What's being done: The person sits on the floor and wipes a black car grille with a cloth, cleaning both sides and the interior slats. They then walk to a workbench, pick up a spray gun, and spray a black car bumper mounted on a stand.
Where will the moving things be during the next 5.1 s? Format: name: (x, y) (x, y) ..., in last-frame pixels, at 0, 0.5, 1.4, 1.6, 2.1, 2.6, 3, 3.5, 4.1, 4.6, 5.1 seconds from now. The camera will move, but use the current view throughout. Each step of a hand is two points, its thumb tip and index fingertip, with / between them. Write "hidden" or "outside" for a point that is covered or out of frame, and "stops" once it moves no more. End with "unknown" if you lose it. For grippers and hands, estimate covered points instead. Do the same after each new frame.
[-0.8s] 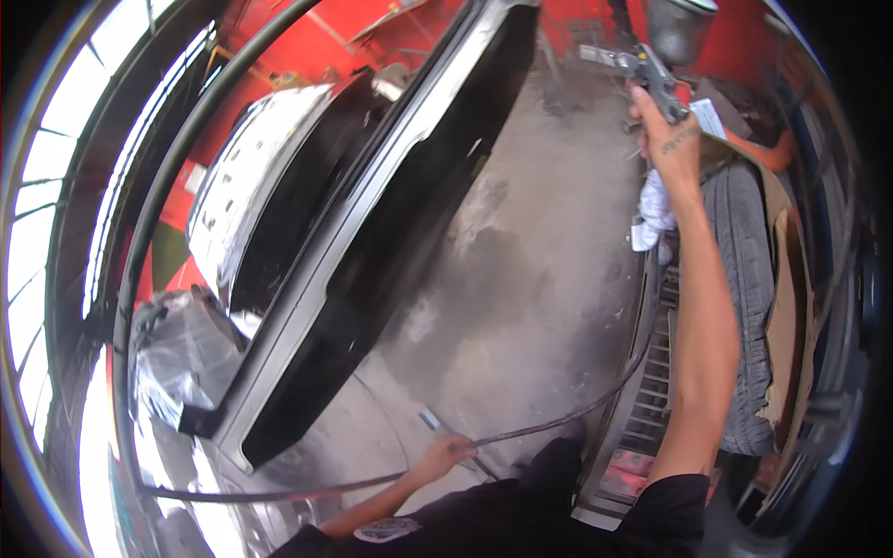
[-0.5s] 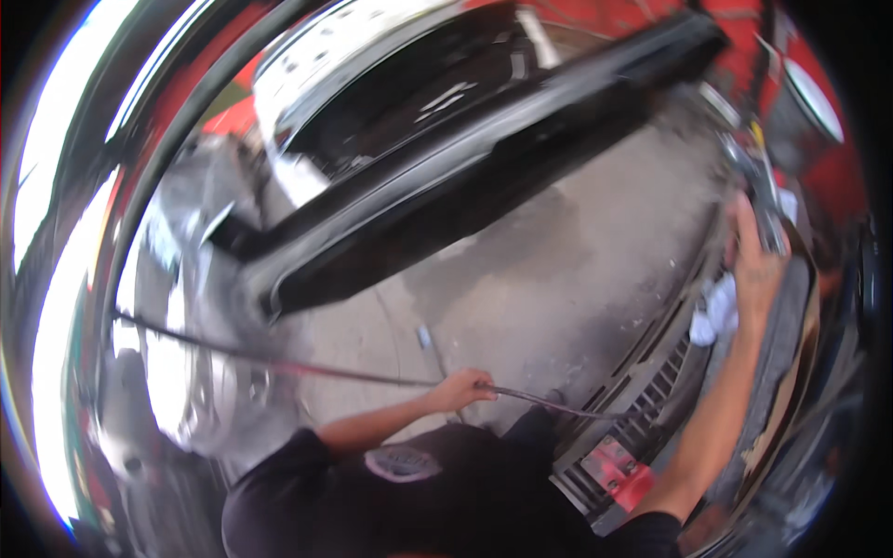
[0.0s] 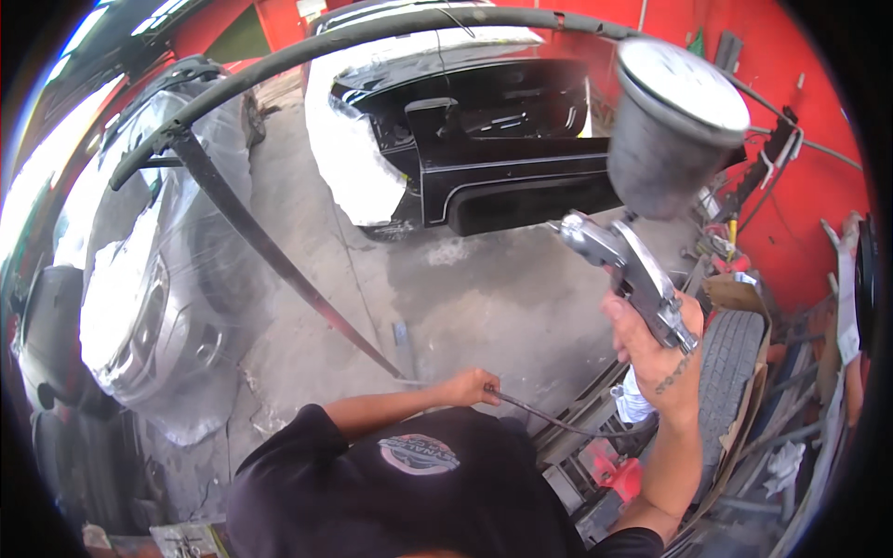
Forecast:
metal spray gun with paint cup: (642, 209) (540, 29) (461, 288) (494, 343) (534, 362) (547, 362) (618, 302) (727, 245) (777, 211) (739, 230) (665, 297)
black air hose: (544, 416) (576, 439) (547, 432) (526, 424) (492, 402) (477, 408) (506, 416) (577, 404) (611, 370) (584, 395) (542, 420)
left hand: (499, 405)/(494, 394) (510, 423)/(508, 411) (499, 417)/(499, 404) (490, 411)/(488, 400) (468, 398)/(466, 387) (454, 404)/(451, 393) (473, 400)/(470, 391) (529, 380)/(523, 373) (563, 359)/(558, 357) (537, 376)/(530, 371) (504, 401)/(500, 395)
right hand: (611, 302)/(615, 291) (517, 98)/(575, 131) (461, 378)/(489, 344) (481, 402)/(501, 382) (490, 416)/(496, 403) (508, 405)/(514, 396) (582, 344)/(583, 336) (707, 267)/(704, 271) (759, 214)/(761, 222) (723, 247)/(721, 253) (637, 341)/(643, 333)

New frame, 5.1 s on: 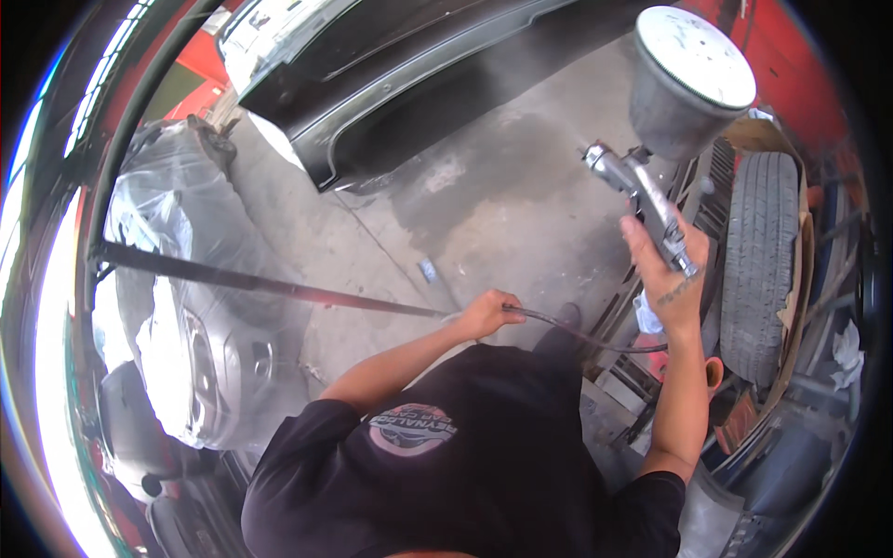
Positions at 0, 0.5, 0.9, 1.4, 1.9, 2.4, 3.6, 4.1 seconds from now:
metal spray gun with paint cup: (645, 156) (443, 259) (659, 133) (732, 67) (744, 71) (656, 131) (477, 290) (574, 282)
black air hose: (569, 329) (613, 321) (580, 336) (610, 284) (605, 258) (548, 298) (484, 335) (500, 334)
left hand: (521, 320)/(517, 313) (519, 323)/(517, 316) (534, 325)/(529, 317) (559, 279)/(551, 277) (555, 260)/(548, 260) (509, 295)/(498, 294) (463, 313)/(463, 308) (470, 329)/(465, 322)
right hand: (625, 225)/(631, 212) (485, 321)/(477, 290) (647, 186)/(646, 177) (722, 87)/(719, 89) (730, 73)/(729, 78) (644, 158)/(646, 152) (478, 340)/(480, 309) (558, 312)/(570, 287)

